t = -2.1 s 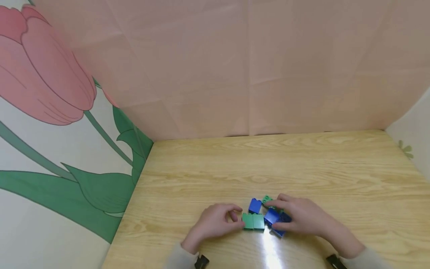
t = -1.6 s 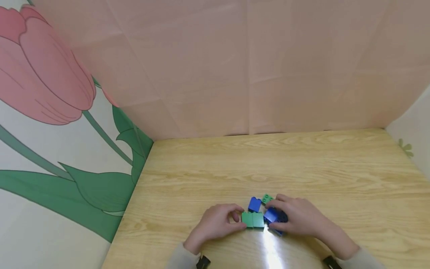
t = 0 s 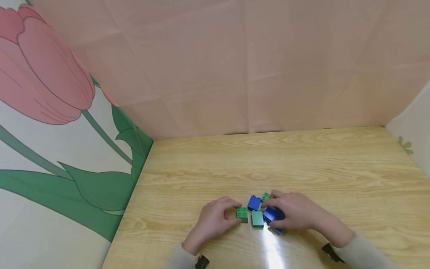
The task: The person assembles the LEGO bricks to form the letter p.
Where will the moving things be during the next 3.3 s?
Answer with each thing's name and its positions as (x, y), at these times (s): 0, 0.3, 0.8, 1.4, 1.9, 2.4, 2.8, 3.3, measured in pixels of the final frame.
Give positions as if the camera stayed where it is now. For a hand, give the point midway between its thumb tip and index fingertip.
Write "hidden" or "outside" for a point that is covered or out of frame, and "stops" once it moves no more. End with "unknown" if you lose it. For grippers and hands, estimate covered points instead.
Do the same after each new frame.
green square brick: (242, 214) (242, 215) (241, 215) (241, 214) (241, 213) (242, 193) (247, 183) (251, 179)
blue square brick: (270, 214) (270, 214) (271, 216) (271, 216) (271, 216) (270, 215) (270, 212) (276, 198)
left hand: (250, 215) (249, 215) (249, 215) (249, 216) (249, 214) (250, 195) (255, 184) (259, 178)
right hand: (272, 217) (272, 219) (272, 215) (272, 219) (274, 219) (274, 218) (274, 214) (282, 198)

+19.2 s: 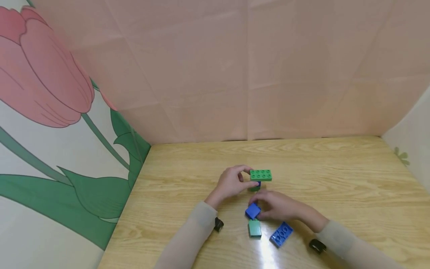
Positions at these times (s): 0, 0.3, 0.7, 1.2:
blue square brick: (253, 211) (254, 209) (255, 204) (256, 196)
right hand: (261, 212) (262, 211) (263, 206) (265, 197)

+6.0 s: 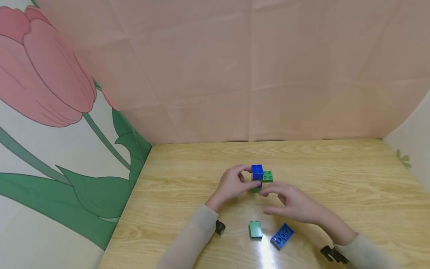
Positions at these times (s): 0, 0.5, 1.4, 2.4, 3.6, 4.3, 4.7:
green square brick: (255, 230) (255, 230) (256, 232) (255, 226) (257, 225) (269, 189) (273, 177)
right hand: (269, 203) (265, 223) (263, 232) (261, 226) (263, 226) (276, 190) (281, 177)

